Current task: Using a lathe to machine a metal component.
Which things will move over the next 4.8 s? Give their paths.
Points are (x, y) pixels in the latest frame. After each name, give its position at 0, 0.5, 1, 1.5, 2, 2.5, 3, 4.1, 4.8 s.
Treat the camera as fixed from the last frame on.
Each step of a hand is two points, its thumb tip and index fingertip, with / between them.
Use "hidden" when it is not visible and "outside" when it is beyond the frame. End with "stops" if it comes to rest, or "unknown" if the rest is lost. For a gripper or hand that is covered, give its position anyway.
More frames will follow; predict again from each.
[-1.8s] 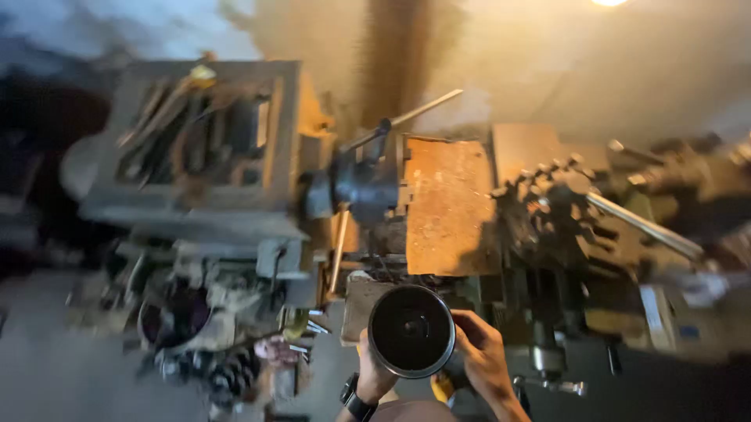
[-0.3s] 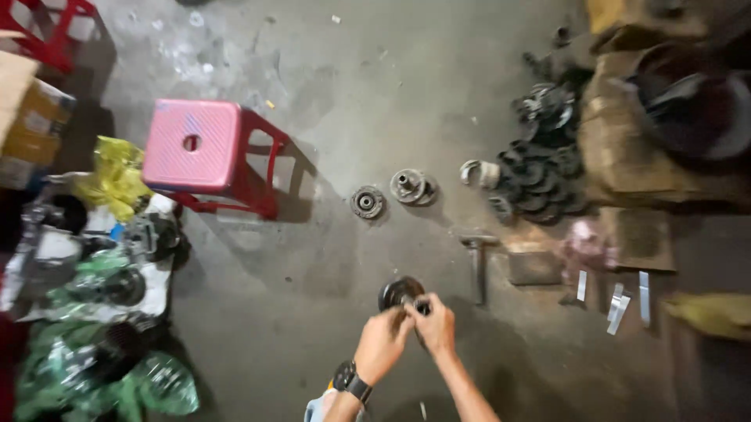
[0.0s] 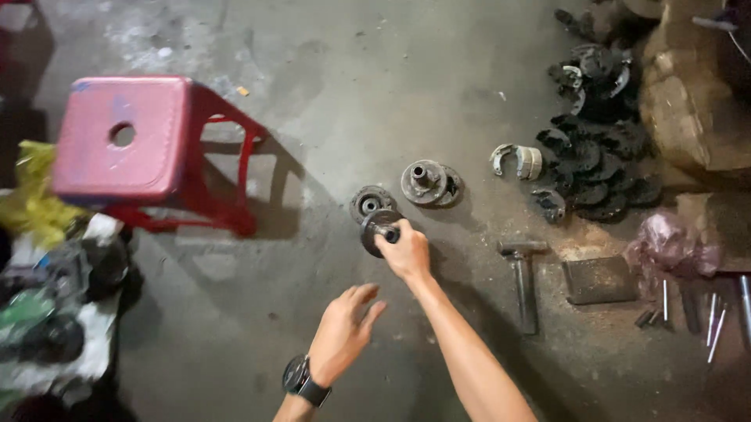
dark clutch drum with gear shaft: (383, 233) (372, 268) stops
grey clutch drum with gear shaft: (424, 182) (411, 181) outside hidden hidden hidden hidden hidden hidden
left hand: (382, 306)/(375, 289) (355, 314)/(353, 303) outside/(461, 412) unknown
right hand: (379, 237)/(394, 229) (398, 189)/(409, 170) outside/(507, 411) unknown

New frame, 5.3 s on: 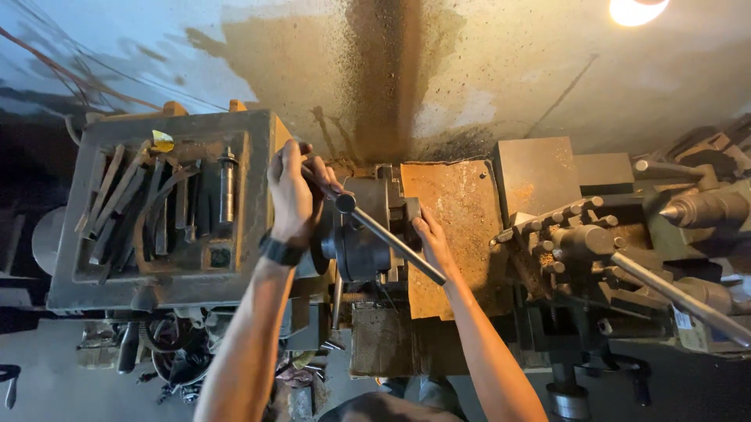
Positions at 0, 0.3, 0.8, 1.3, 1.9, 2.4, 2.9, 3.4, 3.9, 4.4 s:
T-handle chuck key: (345, 204) (354, 194) (391, 208) (472, 355) (479, 373) (483, 362) (487, 361) (491, 359) (495, 315) (444, 272)
round lathe chuck: (364, 230) (364, 230) (364, 230) (364, 230) (364, 230) (364, 230) (364, 230) (364, 230) (378, 222) (367, 214)
small lathe switch lever: hidden hidden hidden (274, 344) (256, 324) (270, 333) stops
left hand: (293, 140)/(309, 147) (302, 135)/(316, 141) (308, 148)/(336, 150) (299, 320)/(277, 322) (261, 310)/(253, 323) (250, 342)/(237, 333) (413, 333)/(405, 315) (423, 326)/(415, 309) (424, 264)/(428, 240) (414, 245)/(415, 205)
right hand: (416, 219)/(415, 201) (447, 180)/(443, 160) (391, 274)/(389, 200) (454, 353)/(459, 354) (458, 372)/(457, 363) (463, 364)/(460, 355) (469, 364)/(464, 354) (472, 360)/(467, 351) (481, 324)/(469, 321) (423, 277)/(423, 276)

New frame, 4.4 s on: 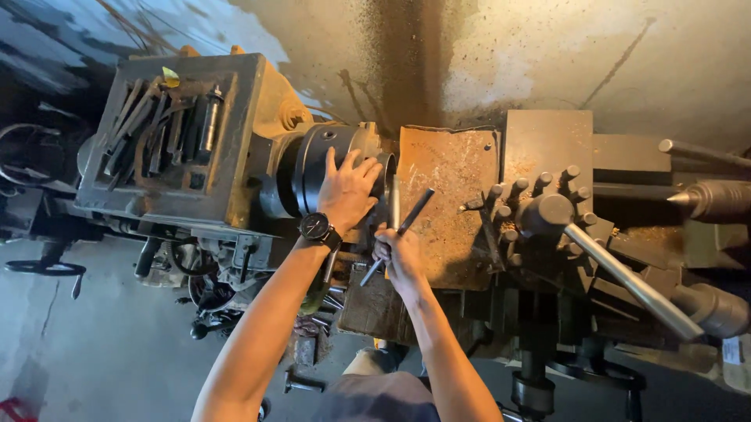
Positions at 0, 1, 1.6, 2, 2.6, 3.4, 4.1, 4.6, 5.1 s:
T-handle chuck key: (395, 232) (438, 260) (407, 306) (410, 304) (418, 303) (418, 304) (386, 251) (381, 242) (399, 254)
round lathe chuck: (334, 170) (327, 190) (327, 190) (327, 190) (327, 190) (327, 190) (327, 190) (343, 193) (335, 182)
left hand: (374, 204)/(377, 165) (356, 255)/(353, 246) (264, 252)/(262, 260) (267, 254)/(249, 262) (264, 268)/(241, 253) (354, 286)/(357, 263) (335, 279)/(339, 263) (371, 173)/(358, 144) (368, 227)/(359, 203)
right hand: (377, 235)/(378, 234) (423, 269)/(424, 266) (391, 323)/(393, 318) (391, 325)/(394, 322) (400, 324)/(402, 323) (403, 321)/(405, 320) (390, 263)/(363, 228) (382, 256)/(349, 224) (413, 277)/(381, 237)

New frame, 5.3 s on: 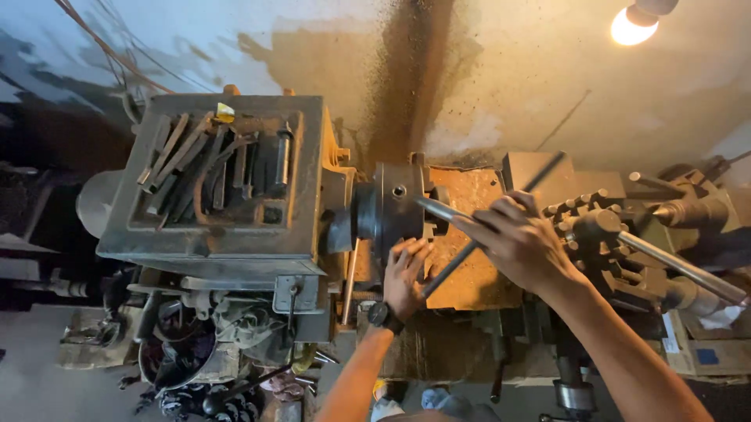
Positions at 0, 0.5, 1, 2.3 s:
T-handle chuck key: (479, 231) (393, 157) (387, 149) (381, 323)
left hand: (435, 271)/(429, 244) (403, 207)/(379, 164) (357, 173)/(346, 176) (378, 335)/(374, 322)
right hand: (484, 238)/(458, 214) (395, 163)/(399, 163) (402, 157)/(425, 132) (446, 316)/(441, 317)

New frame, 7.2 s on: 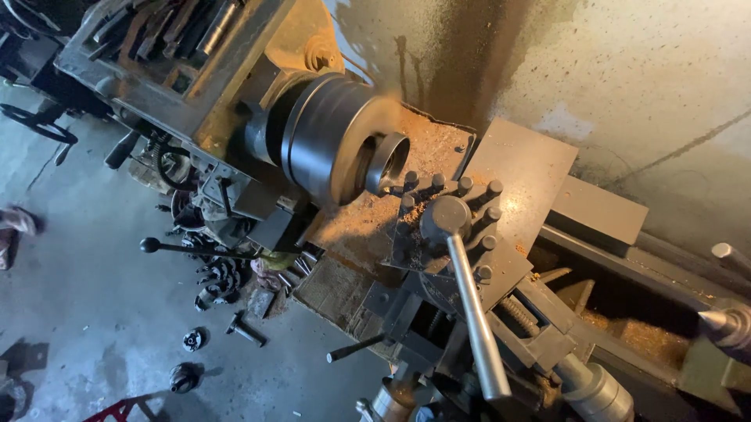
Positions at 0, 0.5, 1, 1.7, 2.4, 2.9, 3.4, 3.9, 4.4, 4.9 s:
lathe carriage with tool post: hidden (433, 217) (416, 205) (411, 204) (407, 198) (412, 198) (452, 230) stops
black carriage handwheel: hidden (480, 415) (474, 405) (469, 403) (462, 395) (462, 393) (476, 400) stops
tool post socket wrench: hidden hidden hidden hidden hidden hidden hidden (505, 364) (498, 354) (370, 381)

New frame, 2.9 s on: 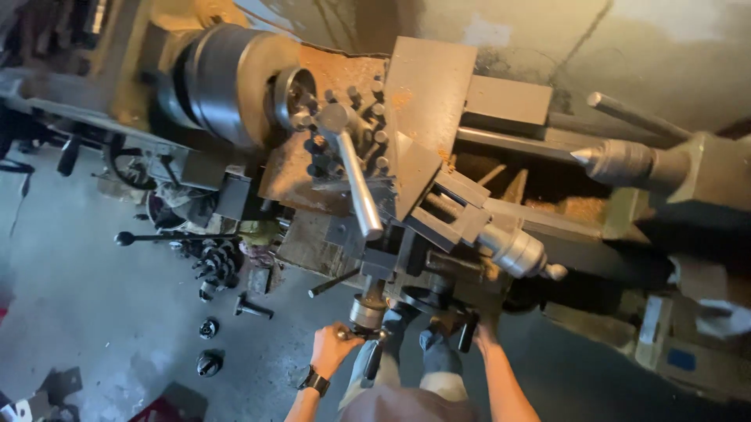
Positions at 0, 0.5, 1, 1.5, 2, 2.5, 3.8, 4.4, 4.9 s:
small lathe switch lever: (170, 173) (170, 173) (172, 171) (151, 170) (151, 170) (151, 170) (167, 180) (167, 179) (151, 168)
tool post socket wrench: hidden hidden (452, 258) (452, 256) (328, 296) (324, 284) (297, 289) (301, 293) (314, 283)
left hand: (361, 340)/(347, 335) (234, 258)/(223, 246) (173, 190)/(163, 170) (264, 240)/(266, 220) (292, 236)/(295, 222) (285, 231)/(287, 222) (167, 179)/(156, 190) (172, 194)/(167, 182) (225, 204)/(215, 184)

